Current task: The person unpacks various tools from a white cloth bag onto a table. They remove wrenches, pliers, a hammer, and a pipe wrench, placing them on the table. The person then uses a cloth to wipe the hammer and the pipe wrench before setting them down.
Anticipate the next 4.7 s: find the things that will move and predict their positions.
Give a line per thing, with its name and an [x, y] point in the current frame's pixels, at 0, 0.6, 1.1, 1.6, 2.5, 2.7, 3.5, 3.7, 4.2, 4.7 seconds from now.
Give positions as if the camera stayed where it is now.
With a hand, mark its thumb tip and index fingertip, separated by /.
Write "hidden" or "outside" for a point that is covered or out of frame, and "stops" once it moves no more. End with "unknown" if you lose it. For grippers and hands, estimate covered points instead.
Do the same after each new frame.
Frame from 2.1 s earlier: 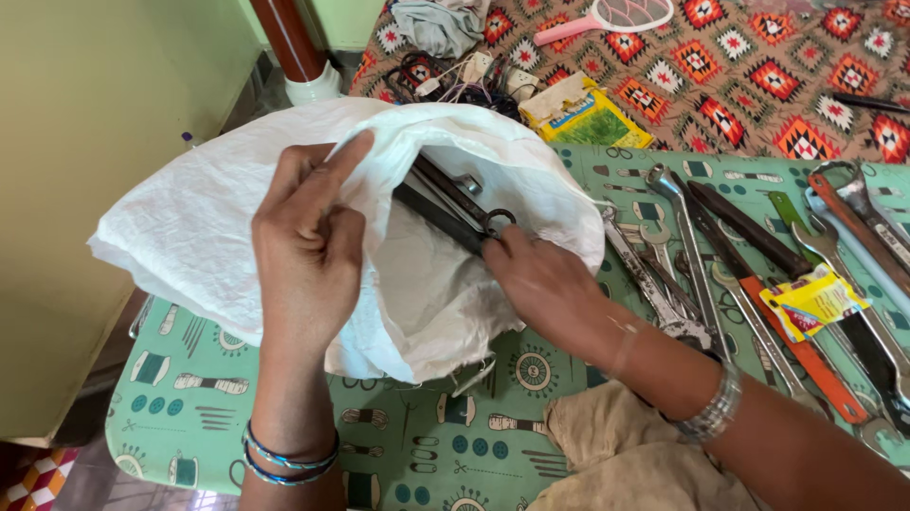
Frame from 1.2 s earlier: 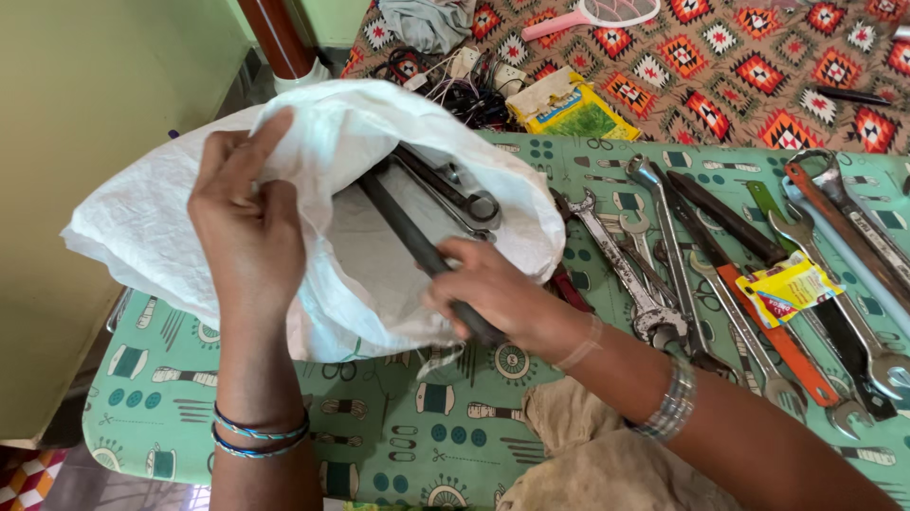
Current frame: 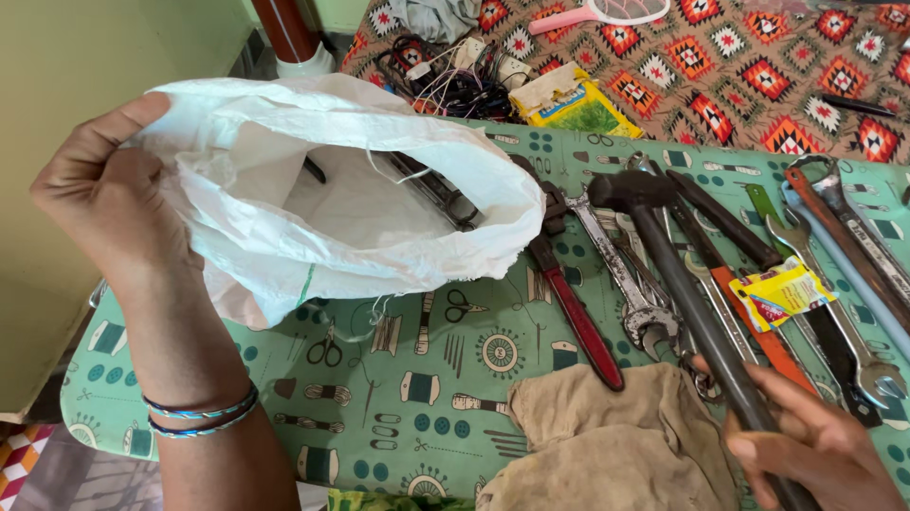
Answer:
white woven sack: [327, 199] [305, 208] [310, 217] [318, 228] [318, 221] [319, 220] [304, 205] [303, 205] [304, 211] [302, 215]
black sledge hammer: [697, 319] [615, 268] [617, 291] [572, 305] stops
long dark ring wrench: [415, 173] [415, 173] [415, 173] [415, 173] [401, 154] [405, 201] [741, 305] [720, 303] [664, 283] [654, 259]
left hand: [147, 161]/[151, 101] [172, 169]/[178, 107] [258, 171]/[244, 121] [328, 208]/[321, 114] [307, 204]/[309, 108] [293, 198]/[288, 103] [316, 189]/[288, 105] [315, 186]/[280, 100] [317, 193]/[283, 110] [317, 198]/[279, 107]
right hand: [736, 444]/[732, 378] [635, 342]/[640, 294] [633, 372]/[662, 307] [470, 304]/[464, 268] [444, 170]/[424, 164] [454, 226]/[432, 211] [855, 465]/[832, 426] [791, 423]/[781, 379] [697, 374]/[700, 337] [648, 344]/[642, 311]

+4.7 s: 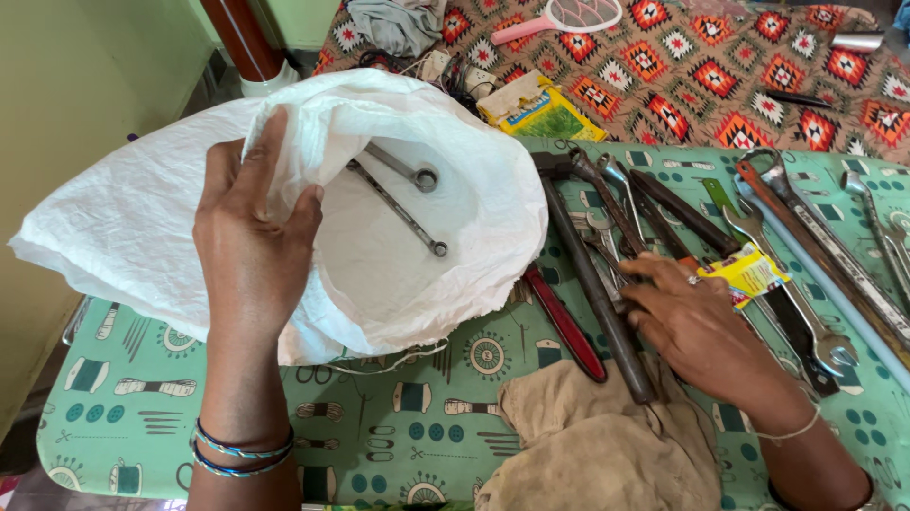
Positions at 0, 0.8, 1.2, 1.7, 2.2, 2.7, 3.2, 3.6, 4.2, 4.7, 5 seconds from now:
white woven sack: [301, 216] [313, 235] [315, 229] [312, 224] [323, 218] [319, 221] [305, 218] [296, 214] [287, 215] [287, 225] [293, 226]
silver ring wrench: [380, 155] [380, 155] [371, 168] [459, 301] [655, 302] [687, 265] [606, 271] [598, 271] stops
black-handled socket wrench: hidden hidden hidden hidden hidden hidden hidden [273, 192] [311, 223] [338, 245] [352, 257]
left hand: [314, 199]/[277, 110] [303, 217]/[298, 127] [288, 211]/[277, 123] [286, 207]/[291, 120] [300, 206]/[330, 139] [295, 204]/[298, 131] [287, 194]/[277, 117] [206, 225]/[186, 150] [219, 232]/[219, 163] [224, 223]/[216, 150] [248, 213]/[259, 147]
right hand: [633, 321]/[625, 292] [418, 213]/[410, 191] [414, 210]/[417, 195] [508, 357]/[465, 320] [704, 384]/[689, 332] [736, 359]/[714, 300] [630, 336]/[624, 283] [527, 366]/[509, 331] [327, 223]/[331, 214] [329, 211]/[334, 207] [393, 264]/[384, 240]

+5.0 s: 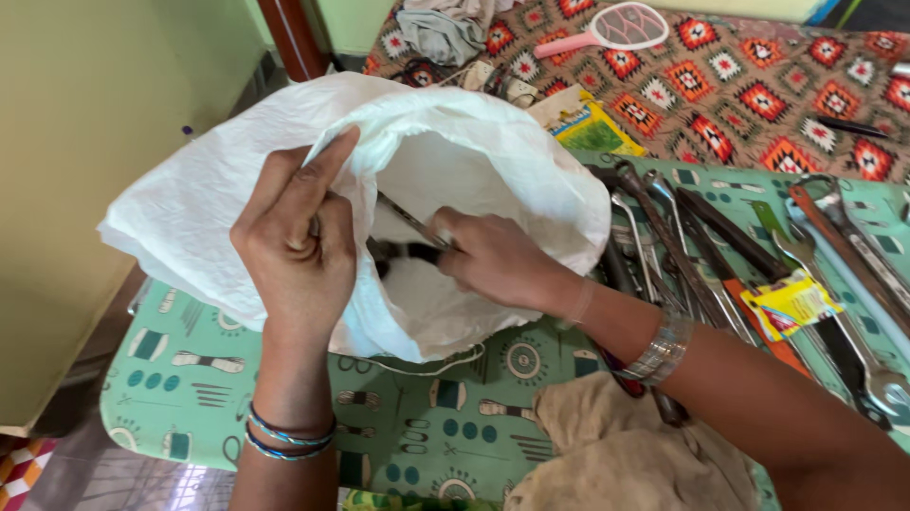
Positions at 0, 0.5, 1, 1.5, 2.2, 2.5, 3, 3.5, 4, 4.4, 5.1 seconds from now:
white woven sack: [365, 217] [377, 225] [377, 221] [369, 228] [380, 272] [377, 267] [391, 267] [378, 257] [371, 246] [388, 238] [389, 236]
black-handled socket wrench: [412, 251] [644, 331] [818, 270] [794, 264] stops
small thin ring wrench: [419, 226] [419, 226] [419, 226] [419, 226] [419, 226] [421, 282] [466, 316] [411, 341] [433, 308] [688, 257] [809, 272]
left hand: [324, 203]/[344, 141] [383, 200]/[396, 140] [400, 198]/[395, 138] [386, 213]/[386, 127] [282, 230]/[285, 164] [326, 231]/[348, 160] [385, 224]/[406, 166] [407, 228]/[411, 165] [407, 219]/[407, 146] [399, 213]/[405, 146] [409, 216]/[408, 143]
right hand: [443, 261]/[435, 237] [722, 341]/[690, 330] [861, 283]/[840, 271] [777, 281]/[788, 265] [546, 469]/[497, 426] [451, 342]/[438, 295] [455, 336]/[448, 312] [426, 380]/[434, 340] [475, 324]/[473, 311] [723, 300]/[715, 295] [830, 303]/[840, 292]

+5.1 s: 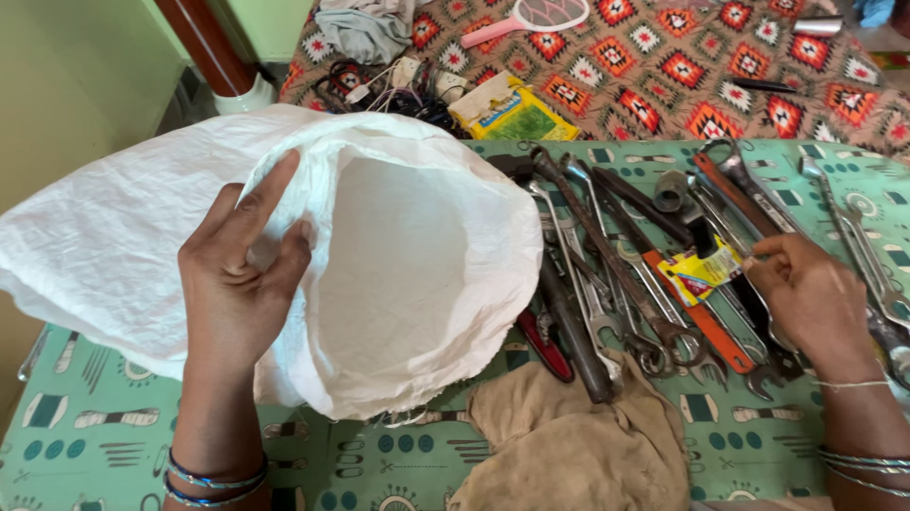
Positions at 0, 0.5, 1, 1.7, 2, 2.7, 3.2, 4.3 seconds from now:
white woven sack: [284, 255] [316, 263] [239, 262] [239, 271] [242, 279] [171, 215] [152, 237] [214, 268]
small dark open-ended wrench: [214, 330] [214, 330] [214, 330] [281, 312] [300, 307] [576, 203] [658, 186] [640, 227]
left hand: [307, 232]/[288, 157] [209, 246]/[185, 174] outside [186, 251]/[167, 180] [250, 234]/[222, 166] outside [202, 222]/[125, 136] [323, 221]/[297, 200]
right hand: [754, 266]/[763, 254] [640, 301]/[631, 276] [326, 331]/[274, 324] [280, 304]/[275, 292] [341, 307]/[339, 299] [605, 230]/[591, 225] [670, 217]/[657, 211] [641, 237]/[636, 215]

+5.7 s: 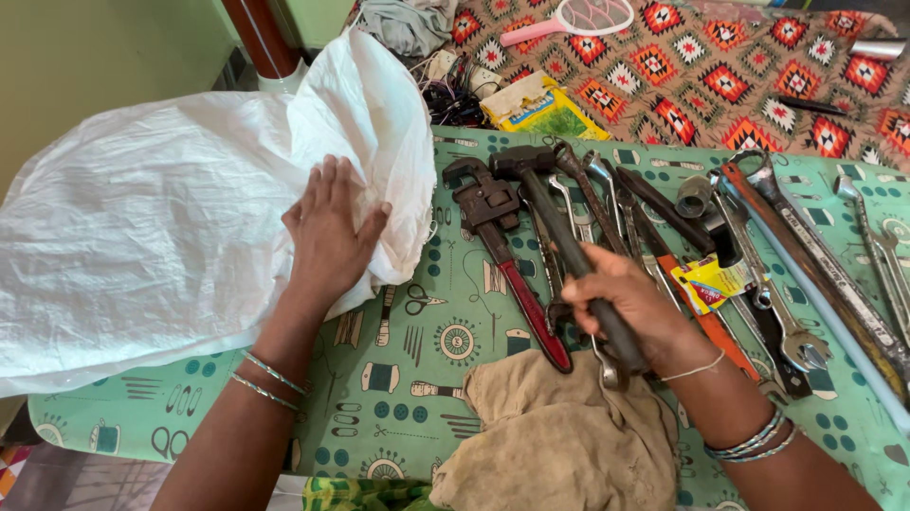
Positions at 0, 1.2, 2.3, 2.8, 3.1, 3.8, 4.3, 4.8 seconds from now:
white woven sack: [220, 227] [182, 233] stops
black sledge hammer: [569, 253] [469, 205] [411, 192] [435, 215] [437, 219] [439, 224] [460, 259] [558, 200]
beige wiping cloth: [562, 437] [562, 437] [695, 321] [582, 291] [582, 291] [589, 237] [475, 251] [544, 209]
left hand: [383, 209]/[340, 160] [485, 201]/[489, 174] [433, 174]/[437, 159] [455, 199]/[460, 182] [460, 202]/[462, 186] [465, 208]/[465, 192] [482, 254]/[478, 209] [531, 297]/[534, 298]
right hand: [577, 287]/[558, 256] [480, 325]/[496, 233] [712, 254]/[711, 240] [653, 176]/[650, 171] [591, 274]/[597, 256] [690, 126]/[680, 122] [463, 189]/[491, 152] [601, 117]/[571, 109]

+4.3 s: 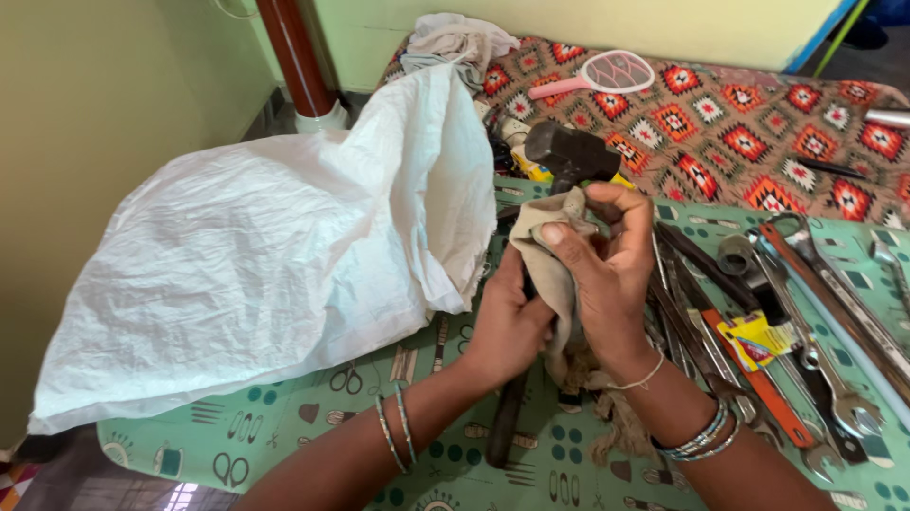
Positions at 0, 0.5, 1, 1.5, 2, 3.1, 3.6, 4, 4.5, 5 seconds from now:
black sledge hammer: [533, 291] [641, 241] [638, 231] [703, 268] [641, 236] [613, 209] [587, 251] [483, 193] [468, 179] [528, 280]
beige wiping cloth: [562, 284] [630, 248] [609, 280] [695, 258] [612, 289] [591, 300] [584, 365] [564, 360] [560, 358] [669, 255]
left hand: [557, 287]/[552, 245] [614, 330]/[609, 332] [608, 299]/[598, 314] [632, 353]/[621, 381] [589, 322]/[551, 320] [506, 254]/[516, 235] [560, 153]/[619, 185] [426, 65]/[442, 94] [401, 70]/[430, 27] [558, 156]/[566, 161]
right hand: [556, 227]/[579, 194] [693, 169]/[657, 160] [664, 208]/[629, 195] [820, 165]/[756, 158] [657, 216]/[636, 217] [588, 253]/[576, 227] [595, 339]/[555, 310] [520, 340]/[512, 306] [546, 305]/[526, 310] [812, 167]/[770, 169]

